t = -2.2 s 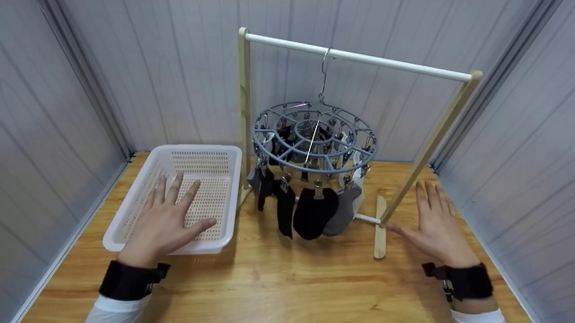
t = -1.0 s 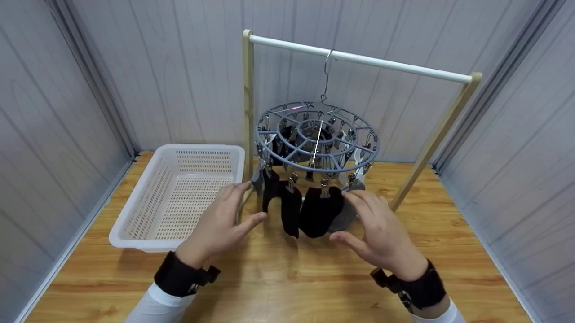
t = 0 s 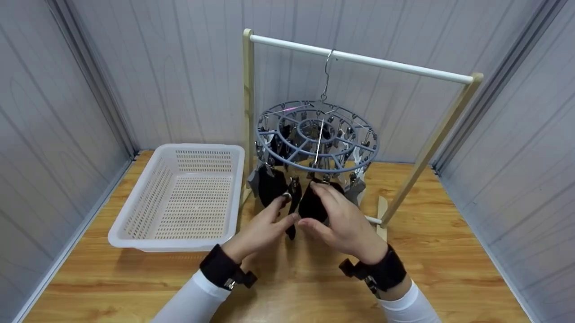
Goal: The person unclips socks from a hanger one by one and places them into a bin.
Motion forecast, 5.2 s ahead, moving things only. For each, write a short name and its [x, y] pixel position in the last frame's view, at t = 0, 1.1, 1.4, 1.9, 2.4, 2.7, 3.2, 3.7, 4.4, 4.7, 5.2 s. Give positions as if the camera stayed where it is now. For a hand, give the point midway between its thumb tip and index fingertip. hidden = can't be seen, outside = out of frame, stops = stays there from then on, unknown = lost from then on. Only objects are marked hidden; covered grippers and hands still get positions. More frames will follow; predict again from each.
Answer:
black sock: [294, 206] [292, 216] [295, 215] [293, 218] [293, 223] [291, 223] [291, 224] [284, 228] [273, 232] [262, 231] [242, 216]
left hand: [289, 202] [288, 201] [288, 205] [290, 210] [290, 208] [289, 208] [287, 212] [282, 215] [270, 220] [261, 219] [241, 204]
right hand: [303, 201] [301, 199] [298, 194] [292, 180] [293, 181] [295, 182] [297, 183] [298, 185] [300, 184] [301, 182] [307, 180]

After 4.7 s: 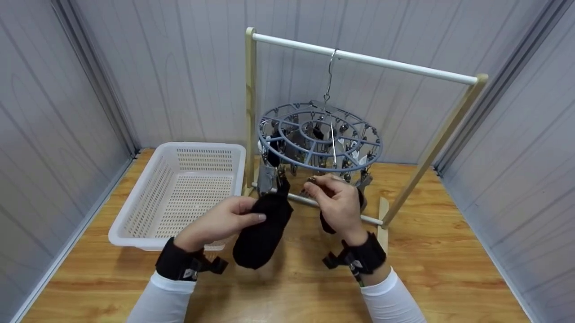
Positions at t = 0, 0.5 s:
black sock: [263, 231] [243, 216]
left hand: [262, 219] [242, 204]

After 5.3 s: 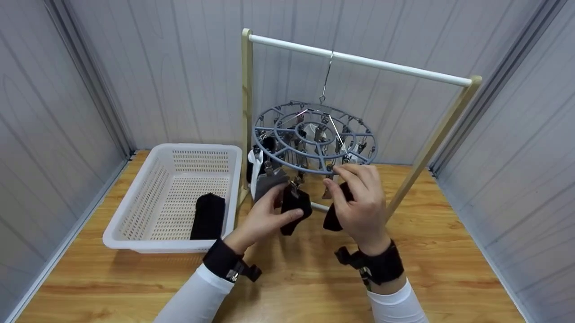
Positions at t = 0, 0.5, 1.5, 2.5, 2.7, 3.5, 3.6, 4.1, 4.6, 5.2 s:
black sock: [295, 209] [291, 212] [297, 228] [299, 230] [297, 231] [291, 232] [290, 232] [286, 232] [280, 231] [271, 224]
left hand: [293, 195] [292, 209] [302, 228] [301, 223] [300, 224] [295, 225] [294, 225] [290, 225] [280, 225] [271, 218]
right hand: [327, 172] [327, 172] [304, 184] [306, 187] [306, 187] [310, 185] [311, 185] [313, 182] [333, 172] [341, 165]

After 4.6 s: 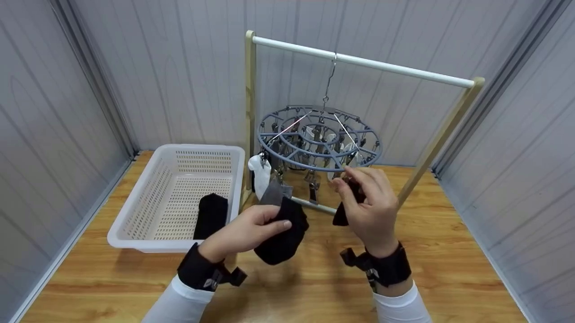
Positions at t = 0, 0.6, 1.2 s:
black sock: [283, 231] [274, 225] [258, 214]
left hand: [284, 226] [274, 219] [259, 206]
right hand: [337, 173] [345, 166] [350, 164]

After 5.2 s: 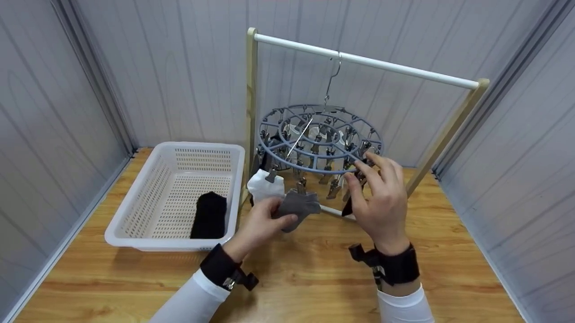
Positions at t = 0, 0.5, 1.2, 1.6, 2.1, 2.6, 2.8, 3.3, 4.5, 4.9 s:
gray sock: [297, 210] [302, 223] [301, 228] [301, 229] [301, 230] [300, 231] [299, 232] [297, 234] [287, 244] [283, 244]
left hand: [290, 212] [295, 219] [296, 224] [296, 225] [295, 227] [295, 226] [294, 226] [292, 230] [282, 231] [280, 230]
right hand: [350, 167] [361, 163] [315, 186] [311, 184] [308, 187] [308, 188] [309, 187] [308, 188] [316, 181] [334, 176]

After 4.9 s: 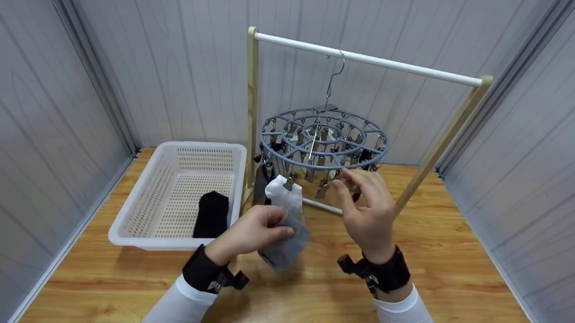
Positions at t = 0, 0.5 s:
gray sock: [285, 243] [273, 235]
left hand: [281, 229] [272, 222]
right hand: [335, 175] [353, 163]

